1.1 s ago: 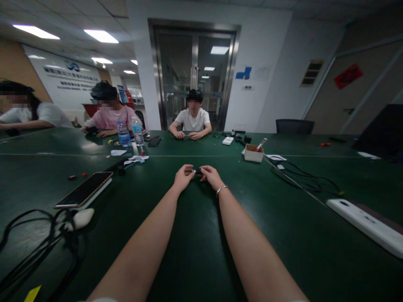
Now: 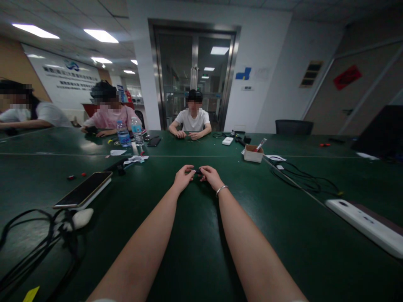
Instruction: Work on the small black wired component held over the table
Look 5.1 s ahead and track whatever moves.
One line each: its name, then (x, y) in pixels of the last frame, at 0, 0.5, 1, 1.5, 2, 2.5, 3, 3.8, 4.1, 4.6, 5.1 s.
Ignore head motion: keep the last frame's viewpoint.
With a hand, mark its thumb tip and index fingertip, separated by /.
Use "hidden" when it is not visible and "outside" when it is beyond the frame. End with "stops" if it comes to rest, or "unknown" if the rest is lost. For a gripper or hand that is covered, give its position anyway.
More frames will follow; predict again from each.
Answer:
left hand: (195, 171)/(195, 167) (196, 172)/(194, 169) (196, 172)/(195, 170) (196, 172)/(195, 171) (196, 172)/(195, 170) (195, 172)/(194, 170) (192, 168)/(192, 171) (194, 169)/(194, 174) (193, 167)/(194, 175) (192, 167)/(193, 177) (195, 170)/(194, 173)

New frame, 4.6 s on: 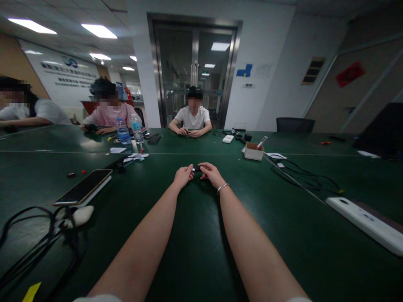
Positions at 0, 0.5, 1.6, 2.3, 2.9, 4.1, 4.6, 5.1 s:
left hand: (193, 164)/(193, 174) (195, 168)/(194, 171) (196, 169)/(195, 165) stops

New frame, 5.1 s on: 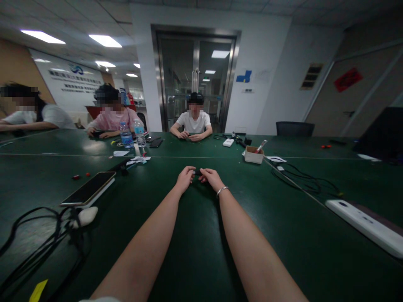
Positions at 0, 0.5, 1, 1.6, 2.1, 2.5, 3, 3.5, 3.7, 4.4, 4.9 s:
right hand: (199, 169)/(199, 174) (199, 168)/(199, 174) (199, 168)/(200, 173) (199, 168)/(200, 173) (200, 171)/(199, 169) (200, 170)/(201, 165) (201, 168)/(201, 167) (200, 169)/(201, 167) (201, 168)/(203, 165) (202, 168)/(201, 166) (201, 172)/(200, 163)

